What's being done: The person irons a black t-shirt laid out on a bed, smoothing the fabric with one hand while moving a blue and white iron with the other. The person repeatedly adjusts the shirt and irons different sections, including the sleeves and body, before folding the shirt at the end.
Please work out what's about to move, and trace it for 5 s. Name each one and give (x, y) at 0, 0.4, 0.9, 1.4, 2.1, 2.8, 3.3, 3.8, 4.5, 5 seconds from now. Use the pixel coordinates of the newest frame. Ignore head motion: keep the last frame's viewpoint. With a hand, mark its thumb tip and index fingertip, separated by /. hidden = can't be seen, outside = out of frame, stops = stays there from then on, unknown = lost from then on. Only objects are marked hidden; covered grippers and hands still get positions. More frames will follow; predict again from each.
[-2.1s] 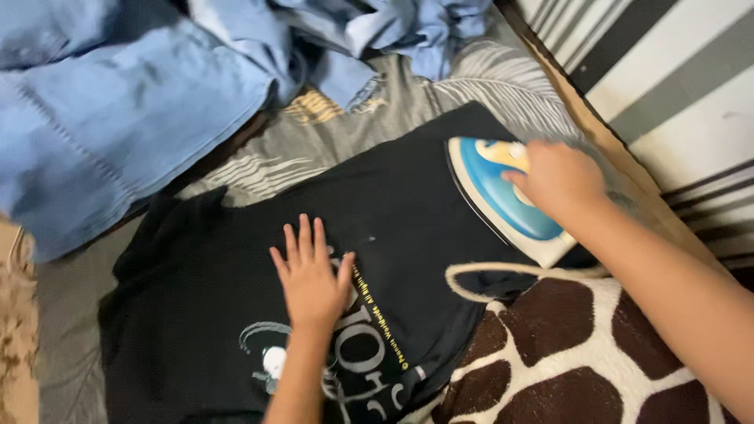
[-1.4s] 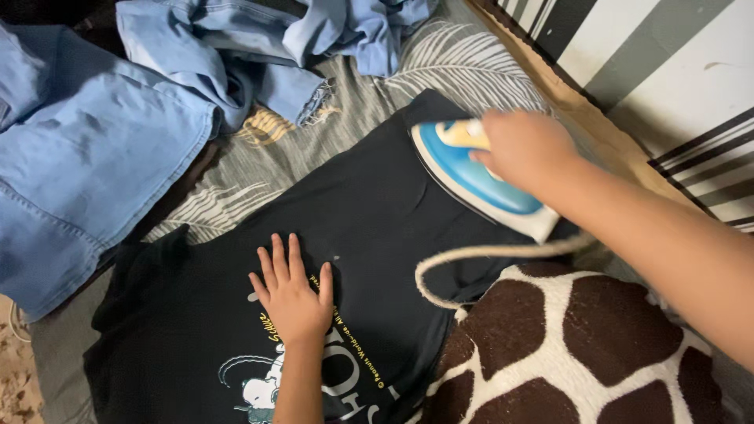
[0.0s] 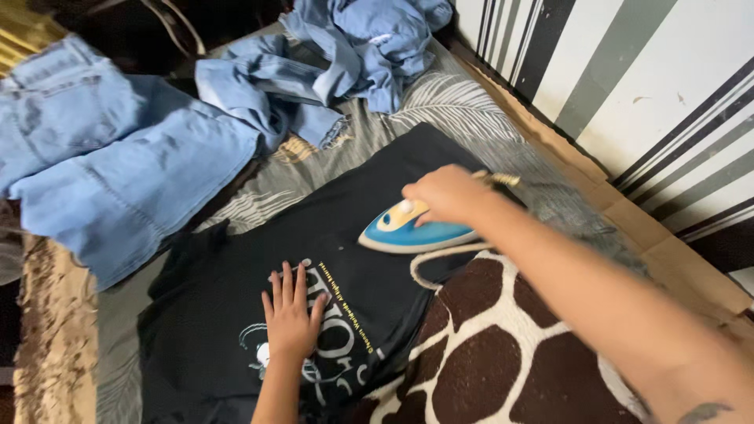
blue and white iron: (418, 227) (311, 291) (407, 219) (406, 241) (336, 299) (340, 301) (278, 370) (262, 395) (235, 413) (205, 381)
left hand: (323, 296)/(299, 266) (307, 339)/(255, 331) (305, 350)/(251, 341) (337, 343)/(284, 319) (290, 405)/(220, 364) (269, 395)/(219, 363) outside outside outside outside/(167, 422)
right hand: (418, 230)/(419, 204) (309, 289)/(306, 269) (394, 211)/(396, 184) (381, 241)/(411, 215) (314, 301)/(338, 271) (319, 297)/(349, 267) (237, 367)/(268, 330) (244, 384)/(227, 353) (207, 402)/(195, 370) (174, 375)/(157, 353)

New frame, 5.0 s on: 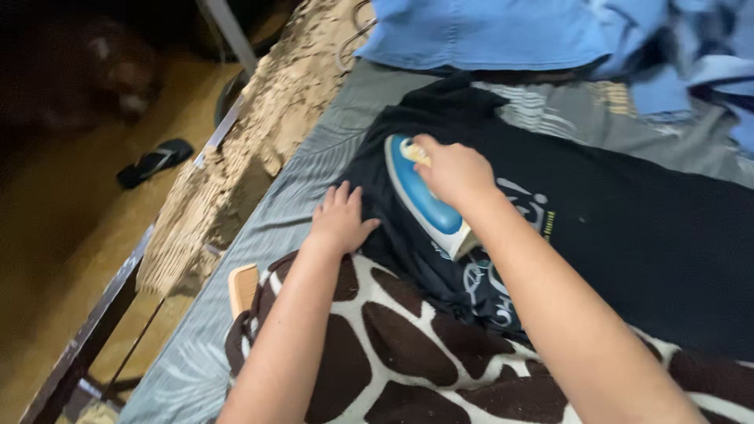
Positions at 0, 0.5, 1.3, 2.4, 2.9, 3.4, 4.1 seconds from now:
blue and white iron: (426, 194) (672, 259) outside outside stops
black printed t-shirt: (542, 224) (542, 224) (542, 224) (542, 224) (542, 224) (558, 217) (522, 238)
left hand: (378, 224)/(357, 186) (393, 231)/(386, 189) outside (607, 233)/(622, 196) unknown
right hand: (420, 169)/(421, 142) (678, 222)/(693, 204) outside outside (740, 228)/outside (734, 270)/outside (736, 306)/outside

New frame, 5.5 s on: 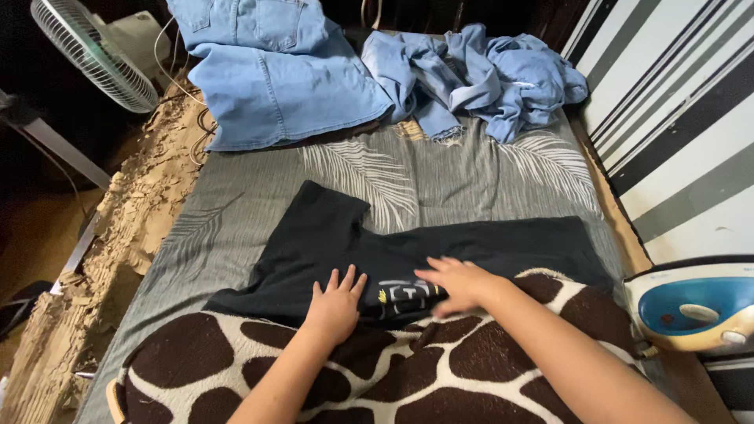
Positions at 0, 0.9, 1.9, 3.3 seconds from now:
black printed t-shirt: (406, 265) (402, 267) (390, 262) (398, 265)
left hand: (360, 317)/(364, 274) (302, 224)/(283, 206) (289, 208)/(282, 207) (371, 236)/(356, 201)
right hand: (442, 310)/(419, 272) (386, 222)/(387, 197) (357, 193)/(363, 179) (521, 164)/(553, 145)

